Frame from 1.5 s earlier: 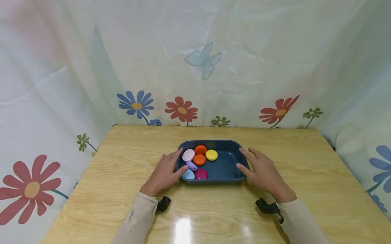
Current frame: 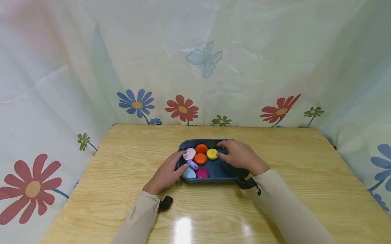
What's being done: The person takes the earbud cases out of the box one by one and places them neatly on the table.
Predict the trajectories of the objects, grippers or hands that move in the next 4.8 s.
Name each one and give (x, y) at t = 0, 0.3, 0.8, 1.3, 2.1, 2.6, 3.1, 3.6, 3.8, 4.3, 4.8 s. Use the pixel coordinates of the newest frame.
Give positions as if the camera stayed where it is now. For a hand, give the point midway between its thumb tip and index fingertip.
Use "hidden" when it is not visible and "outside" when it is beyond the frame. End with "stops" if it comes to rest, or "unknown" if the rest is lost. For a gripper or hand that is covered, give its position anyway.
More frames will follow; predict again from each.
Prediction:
yellow earbud case: (212, 154) (212, 154) (211, 155) (212, 157) (219, 151) (226, 150) (237, 146) (256, 146) (260, 146) (261, 153) (262, 154)
right hand: (225, 151) (221, 152) (220, 156) (221, 160) (226, 152) (232, 151) (244, 148) (261, 147) (267, 147) (268, 153) (269, 154)

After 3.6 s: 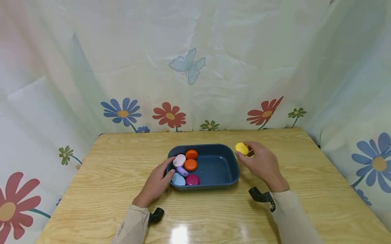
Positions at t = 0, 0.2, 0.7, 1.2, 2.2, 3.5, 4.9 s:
yellow earbud case: (242, 149) (246, 150) (248, 156) stops
right hand: (249, 150) (254, 149) (256, 155) (257, 156) (255, 153) (216, 152) (186, 171)

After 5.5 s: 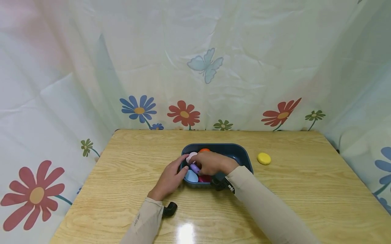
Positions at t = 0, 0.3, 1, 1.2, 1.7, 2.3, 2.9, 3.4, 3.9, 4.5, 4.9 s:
lavender earbud case: (195, 168) (195, 168) (200, 167) (202, 164) (210, 158) (219, 155) (234, 151) (244, 151) (253, 151) (269, 150) (277, 152)
right hand: (201, 169) (201, 170) (207, 167) (209, 164) (215, 159) (224, 155) (240, 151) (248, 150) (258, 150) (276, 150) (284, 152)

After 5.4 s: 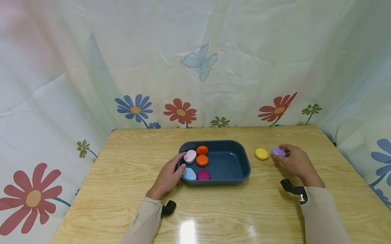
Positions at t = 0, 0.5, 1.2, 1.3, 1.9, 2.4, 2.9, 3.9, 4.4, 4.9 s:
right hand: (284, 151) (285, 152) (286, 151) (286, 150) (263, 144) (240, 143) (225, 157) (213, 174) stops

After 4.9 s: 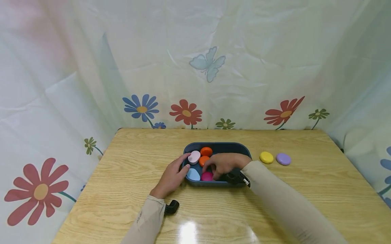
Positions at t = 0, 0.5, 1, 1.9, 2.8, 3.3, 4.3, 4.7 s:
magenta earbud case: (207, 177) (206, 176) (208, 174) (213, 158) (233, 150) (248, 152) (273, 157) (274, 168)
right hand: (217, 177) (214, 175) (217, 176) (220, 159) (240, 150) (256, 152) (281, 157) (282, 168)

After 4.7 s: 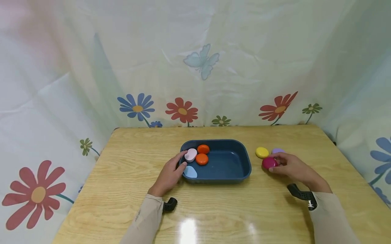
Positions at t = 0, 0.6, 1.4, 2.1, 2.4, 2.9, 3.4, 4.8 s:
right hand: (277, 162) (275, 165) (277, 162) (260, 144) (250, 143) (234, 143) (223, 147) (213, 160)

